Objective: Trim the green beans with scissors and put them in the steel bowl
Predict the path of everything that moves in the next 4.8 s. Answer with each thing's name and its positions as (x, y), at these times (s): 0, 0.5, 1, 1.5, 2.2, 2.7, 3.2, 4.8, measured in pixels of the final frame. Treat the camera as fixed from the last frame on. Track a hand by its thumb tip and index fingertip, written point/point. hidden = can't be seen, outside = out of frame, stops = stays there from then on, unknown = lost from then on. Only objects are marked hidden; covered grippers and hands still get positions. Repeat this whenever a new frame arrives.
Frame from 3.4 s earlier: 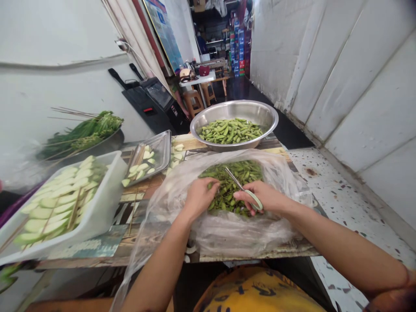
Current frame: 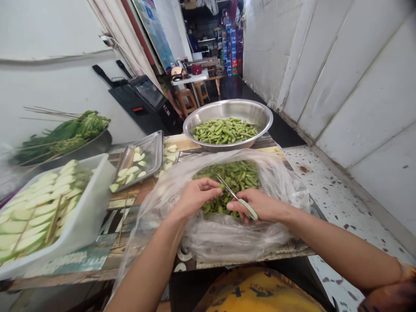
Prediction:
scissors with pale green handles: (238, 199) (237, 197) (236, 198) (243, 188) (238, 198) (239, 193) (239, 196) (241, 190)
handful of green bean pods: (219, 189) (214, 184) (219, 192) hidden hidden (211, 186) (211, 192) hidden
left hand: (223, 190)/(219, 188) (217, 185)/(212, 182) (223, 187)/(214, 189) (205, 186)/(205, 184) (216, 187)/(218, 186) (217, 185)/(214, 183) (215, 185)/(209, 183) (204, 181)/(209, 174)
right hand: (226, 208)/(240, 214) (225, 205)/(240, 212) (225, 205)/(241, 213) (231, 191)/(237, 201) (228, 206)/(243, 214) (227, 199)/(238, 208) (228, 201)/(234, 211) (229, 195)/(235, 205)

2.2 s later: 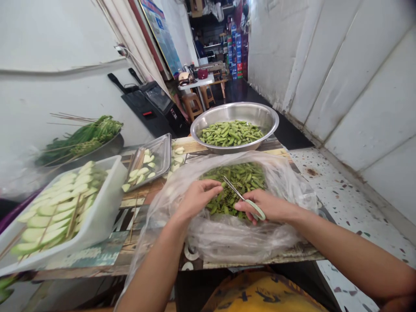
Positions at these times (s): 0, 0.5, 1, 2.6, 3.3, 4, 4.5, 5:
handful of green bean pods: hidden (217, 187) (218, 193) hidden hidden (225, 184) (221, 186) (223, 181)
left hand: (222, 188)/(224, 187) (223, 186)/(220, 184) (221, 186)/(216, 184) (211, 182)/(215, 176) (219, 180)/(218, 177) (230, 185)/(228, 184) (226, 179)/(223, 179) (227, 177)/(224, 177)
right hand: (234, 207)/(249, 215) (234, 200)/(244, 209) (234, 202)/(240, 212) (235, 197)/(242, 206) (234, 202)/(247, 208) (234, 204)/(248, 209) (234, 202)/(247, 209) (234, 200)/(247, 209)

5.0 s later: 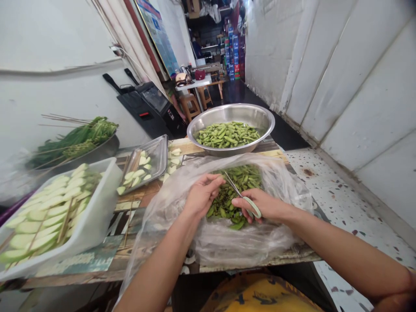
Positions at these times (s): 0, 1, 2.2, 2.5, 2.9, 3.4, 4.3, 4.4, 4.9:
scissors with pale green handles: (242, 197) (243, 196) (240, 203) (240, 203) (242, 195) (243, 197) (242, 200) (240, 200) (240, 207)
handful of green bean pods: (220, 183) hidden (217, 191) (219, 196) (215, 187) hidden hidden hidden (200, 186)
left hand: (224, 179)/(220, 179) (208, 184)/(204, 186) (226, 189)/(222, 194) (227, 190)/(223, 197) (223, 188)/(217, 186) (204, 180)/(205, 180) (202, 189)/(204, 189) (205, 192)/(206, 189) (212, 188)/(210, 192)
right hand: (231, 202)/(243, 211) (231, 203)/(244, 209) (230, 214)/(238, 216) (229, 213)/(245, 219) (231, 204)/(245, 209) (232, 205)/(243, 211) (231, 210)/(241, 214) (231, 212)/(241, 215) (231, 216)/(240, 221)

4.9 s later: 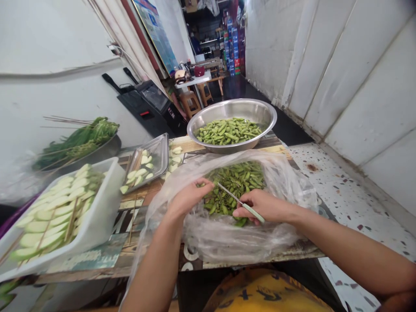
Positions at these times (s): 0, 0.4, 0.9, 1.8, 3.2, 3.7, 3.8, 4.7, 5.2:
scissors with pale green handles: (242, 204) (242, 203) (242, 203) (246, 188) (241, 200) (240, 201) (240, 201) (241, 200) (240, 205)
handful of green bean pods: (202, 184) (206, 186) (213, 191) hidden hidden hidden hidden hidden hidden
handful of green bean pods: hidden hidden hidden hidden (223, 199) (216, 196) (217, 198) (214, 201) (212, 202)
left hand: (214, 185)/(212, 189) (216, 187)/(213, 192) (226, 192)/(220, 197) (214, 83)/(213, 81) (227, 197)/(227, 201) (221, 189)/(218, 189) (223, 191)/(220, 192) (215, 195)/(215, 193) (219, 187)/(215, 193)
right hand: (233, 214)/(242, 218) (233, 213)/(244, 218) (230, 212)/(250, 218) (233, 194)/(245, 202) (230, 212)/(247, 217) (229, 211)/(242, 218) (229, 211)/(243, 217) (230, 210)/(244, 216) (229, 217)/(240, 218)

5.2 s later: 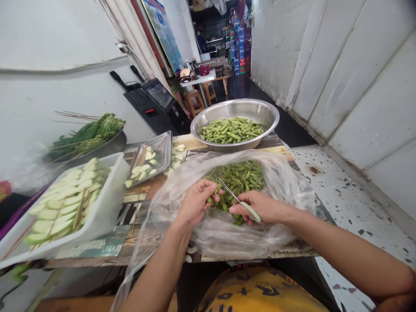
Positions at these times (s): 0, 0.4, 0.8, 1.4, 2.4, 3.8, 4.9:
handful of green bean pods: (213, 198) (214, 200) (216, 198) (216, 193) (203, 202) (213, 200) (215, 192)
left hand: (220, 184)/(216, 190) (224, 186)/(219, 191) (225, 190)/(222, 193) (220, 182)/(214, 185) (210, 205)/(211, 197) (222, 188)/(218, 195) (221, 190)/(218, 187)
right hand: (228, 213)/(239, 215) (228, 213)/(241, 217) (228, 211)/(243, 214) (229, 209)/(236, 213) (230, 204)/(241, 211) (228, 214)/(244, 218) (228, 206)/(239, 211)

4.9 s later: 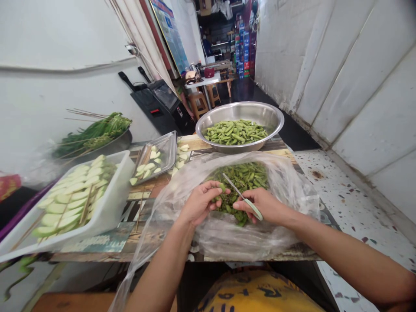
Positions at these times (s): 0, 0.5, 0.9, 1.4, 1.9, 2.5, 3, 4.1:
scissors with pale green handles: (244, 198) (245, 196) (250, 186) (252, 183) (246, 193) (245, 195) (243, 204) (244, 207)
handful of green bean pods: (219, 192) (203, 184) hidden hidden hidden hidden hidden hidden
left hand: (225, 190)/(222, 188) (210, 179)/(206, 179) unknown
right hand: (232, 207)/(242, 212) (233, 203)/(241, 209) (238, 187)/(247, 198) (239, 185)/(242, 194) (235, 198)/(242, 205) (234, 204)/(244, 209) (233, 212)/(242, 217) (235, 217)/(248, 226)

